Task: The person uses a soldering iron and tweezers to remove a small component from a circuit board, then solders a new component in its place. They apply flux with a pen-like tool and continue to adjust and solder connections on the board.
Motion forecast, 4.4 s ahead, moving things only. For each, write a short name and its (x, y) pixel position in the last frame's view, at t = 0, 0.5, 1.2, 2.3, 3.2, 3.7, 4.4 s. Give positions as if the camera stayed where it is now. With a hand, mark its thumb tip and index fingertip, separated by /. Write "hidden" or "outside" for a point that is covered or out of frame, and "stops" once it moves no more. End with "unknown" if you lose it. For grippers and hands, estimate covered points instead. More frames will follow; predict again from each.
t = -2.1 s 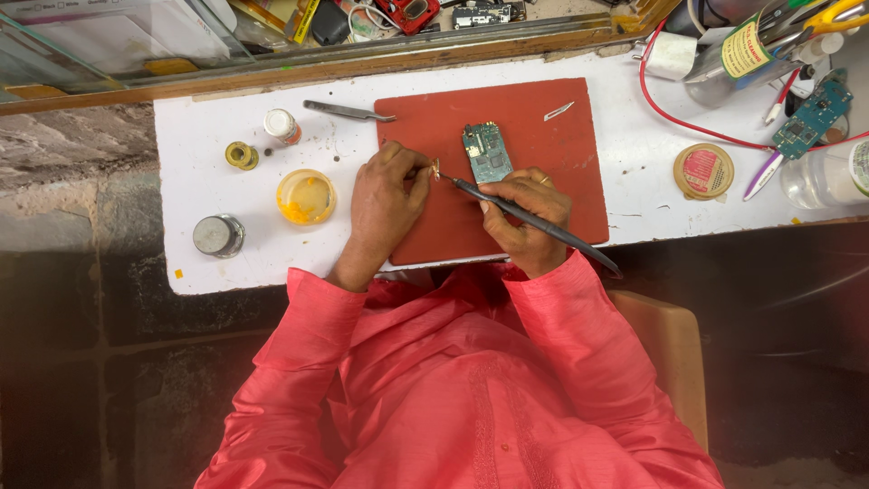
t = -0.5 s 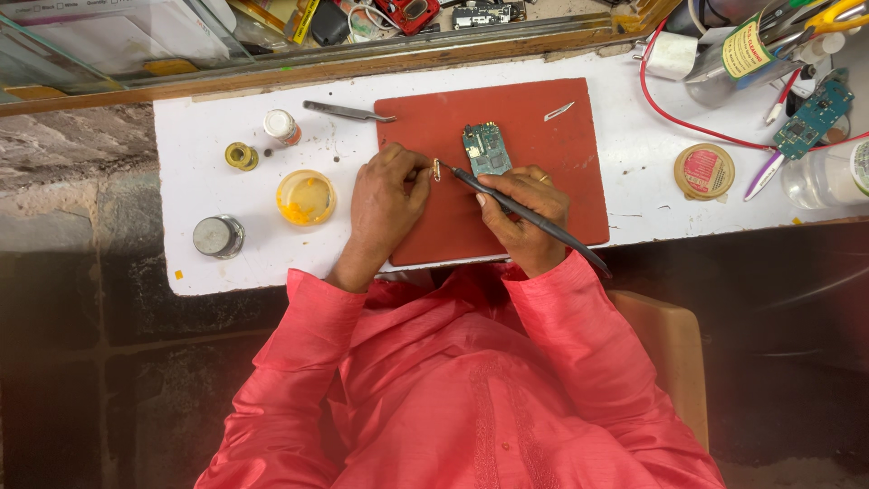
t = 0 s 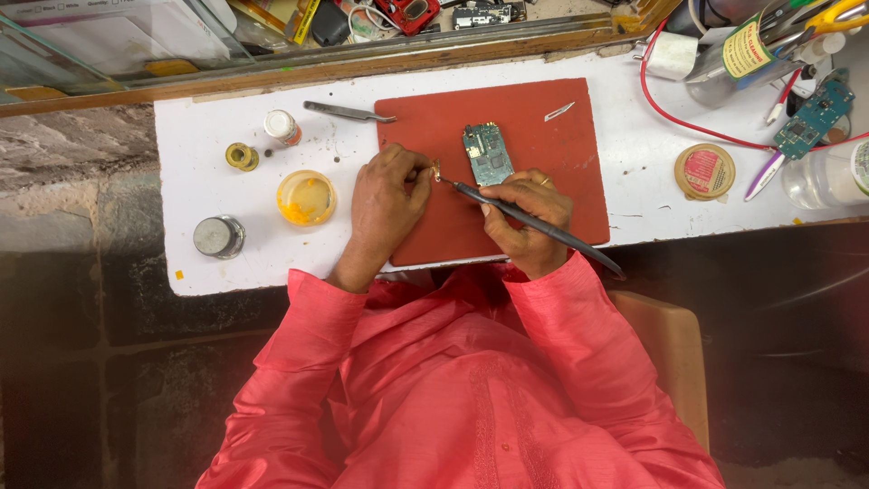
black soldering iron: (527, 217) (523, 211) (530, 217) (532, 211) (615, 211) (549, 214) (488, 197)
small gold flex component: (436, 170) (436, 170) (437, 167) (400, 185) (424, 163) (417, 168) (405, 155)
left hand: (428, 173)/(425, 171) (427, 173)/(424, 171) (430, 170)/(425, 167) (393, 188)/(390, 185) (425, 150)/(426, 146) (409, 163)/(403, 168) (398, 163)/(397, 154)
right hand: (487, 204)/(486, 192) (484, 193)/(485, 177) (489, 202)/(491, 191) (507, 189)/(508, 177) (583, 182)/(583, 166) (521, 197)/(522, 185) (456, 183)/(458, 168)

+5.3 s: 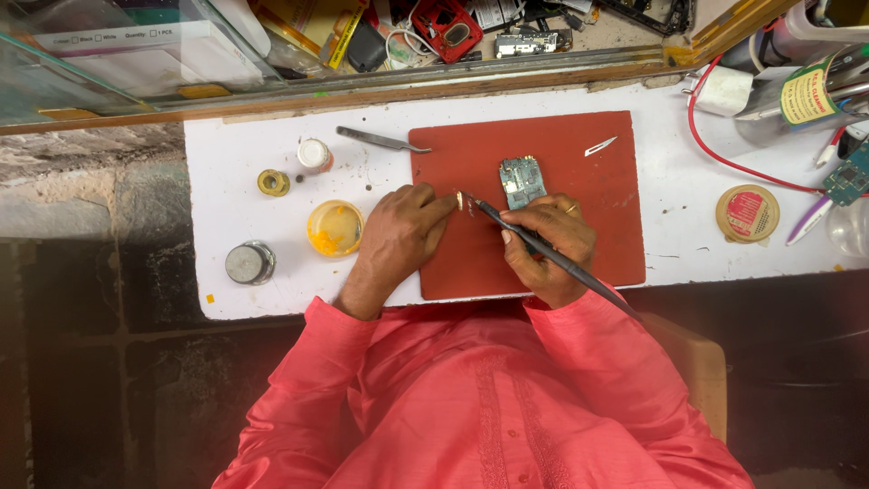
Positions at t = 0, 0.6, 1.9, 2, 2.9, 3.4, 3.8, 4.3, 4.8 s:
black soldering iron: (543, 249) (542, 246) (543, 251) (543, 251) (546, 256) (560, 258) (569, 257) stops
small gold flex component: (459, 200) (459, 198) (458, 198) (458, 198) (458, 196) (464, 200) (468, 204) (478, 214) (475, 216)
left hand: (446, 216)/(453, 204) (447, 212)/(452, 202) (445, 212)/(451, 200) (445, 212)/(451, 200) (443, 212)/(450, 200) (456, 211)/(454, 205) (462, 201)/(455, 201) (462, 210)/(469, 196) (465, 212)/(466, 206)
right hand: (503, 229)/(507, 214) (503, 226)/(505, 213) (505, 233)/(506, 220) (507, 234)/(506, 221) (509, 240)/(506, 225) (525, 239)/(530, 229) (535, 237)/(539, 227) stops

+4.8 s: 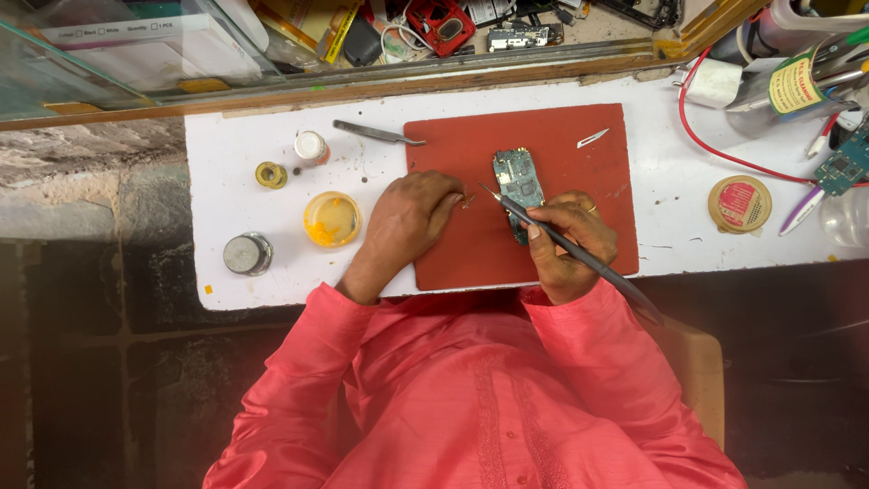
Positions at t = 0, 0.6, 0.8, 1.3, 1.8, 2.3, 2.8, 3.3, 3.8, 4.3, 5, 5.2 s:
black soldering iron: (559, 240) (553, 244) (549, 241) (547, 241) (547, 243) (547, 248) (550, 253) (552, 256) (576, 238) (555, 252) (555, 259) (567, 253)
small gold flex component: (466, 201) (465, 195) (465, 195) (464, 195) (464, 195) (463, 196) (462, 198) (463, 199) (487, 202) (500, 225) (503, 230) (505, 233)
left hand: (456, 198)/(457, 192) (451, 200)/(449, 193) (452, 202)/(451, 195) (451, 202)/(450, 193) (451, 202)/(450, 192) (449, 202)/(450, 192) (449, 202)/(448, 195) (448, 204)/(449, 195) (480, 213)/(471, 206) (505, 237)/(499, 217) (493, 229)/(490, 227) (466, 203)/(464, 202)
right hand: (529, 221)/(532, 211) (517, 223)/(519, 212) (514, 220)/(514, 209) (511, 223)/(510, 209) (511, 225)/(510, 211) (513, 232)/(510, 219) (513, 238)/(509, 223) (517, 238)/(515, 227) (558, 223)/(558, 203) (512, 230)/(530, 219) (506, 237)/(521, 225) (519, 232)/(533, 222)

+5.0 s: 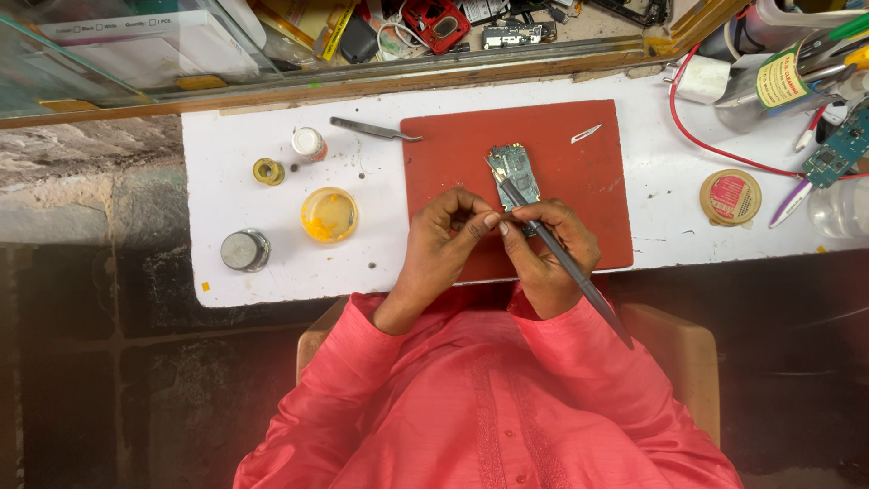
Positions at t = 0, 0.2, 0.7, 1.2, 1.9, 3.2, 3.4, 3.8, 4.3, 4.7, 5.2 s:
black soldering iron: (553, 244) (564, 239) (550, 247) (559, 245) (586, 224) (566, 222) (564, 222) (571, 222) (592, 212) (579, 216) (569, 222)
small gold flex component: (501, 217) (503, 220) (501, 214) (491, 224) (501, 176) hidden hidden hidden hidden hidden hidden
green phone circuit board: (515, 189) (515, 189) (515, 189) (515, 189) (515, 189) (529, 189) stops
left hand: (491, 217)/(488, 216) (463, 191)/(461, 191) (497, 214)/(493, 210) (483, 198)/(494, 197) (496, 175)/(489, 157) (499, 168)/(503, 141) (503, 167)/(502, 145) (511, 169)/(508, 151) (505, 163)/(506, 149) (515, 187)/(513, 165) (507, 186)/(514, 172)
right hand: (504, 224)/(519, 211) (517, 219)/(531, 209) (512, 221)/(520, 210) (518, 220)/(531, 207) (537, 216)/(571, 189) (529, 217)/(553, 189) (529, 218)/(553, 189) (532, 214)/(561, 187) (559, 195)/(575, 177) (537, 211)/(567, 184) (523, 222)/(558, 189)

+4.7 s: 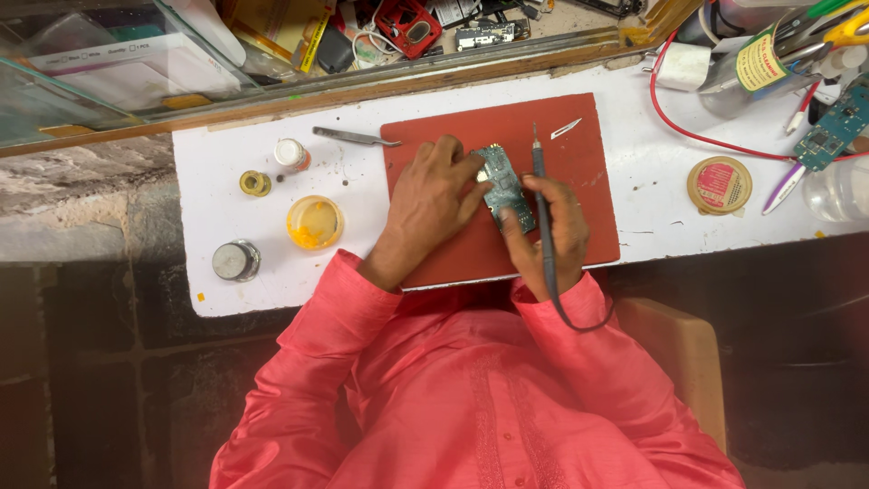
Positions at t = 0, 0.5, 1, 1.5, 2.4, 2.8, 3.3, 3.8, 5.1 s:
black soldering iron: (543, 212) (538, 216) (542, 215) (557, 212) (563, 213) (580, 211) (625, 169) (575, 183) (575, 183)
green phone circuit board: (504, 190) (502, 191) (504, 190) (511, 184) (516, 185) (519, 185) (500, 181) (497, 181) (491, 157)
curved metal tweezers: (356, 137) (356, 137) (356, 137) (356, 137) (356, 137) (356, 137) (356, 137) (356, 137) (319, 121)
left hand: (484, 186)/(480, 165) (477, 186)/(483, 172) (474, 174)/(475, 155) (494, 178)/(494, 138) (502, 170)/(501, 137) (510, 174)/(503, 133) (491, 171)/(479, 128) (489, 173)/(475, 130) (484, 178)/(469, 137)
right hand: (505, 210)/(531, 181) (494, 221)/(521, 186) (498, 220)/(523, 185) (500, 216)/(536, 182) (505, 215)/(536, 187) (527, 203)/(552, 179) (626, 164)/(606, 156) (581, 198)/(564, 196) (348, 135)/(336, 116)

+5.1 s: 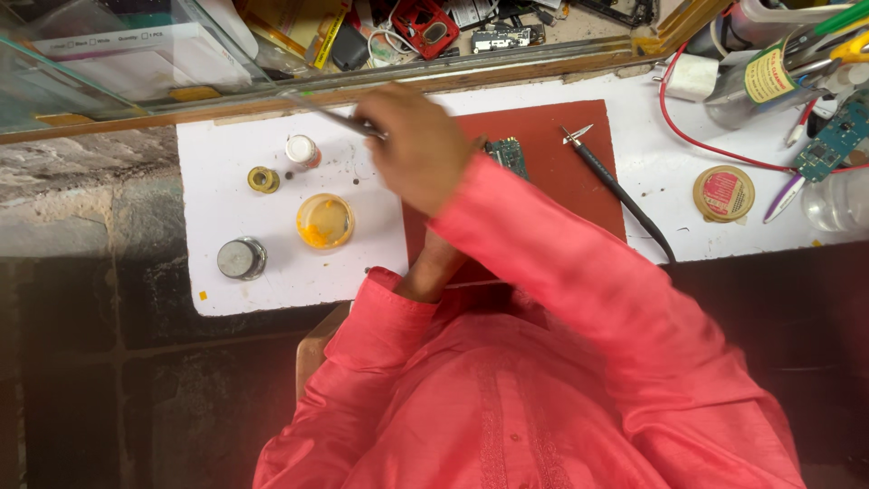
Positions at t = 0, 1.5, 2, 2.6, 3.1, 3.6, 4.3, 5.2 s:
green phone circuit board: (508, 160) (516, 193) stops
curved metal tweezers: (337, 118) (570, 201) (567, 187) (559, 168) (559, 161) (563, 166) stops
left hand: (500, 181)/(487, 140) (489, 187)/(490, 145) (523, 240)/(507, 197) (503, 227)/(507, 202) stops
right hand: (374, 133)/(364, 114) (542, 191)/(548, 178) (535, 184)/(540, 169) (533, 171)/(554, 163) stops

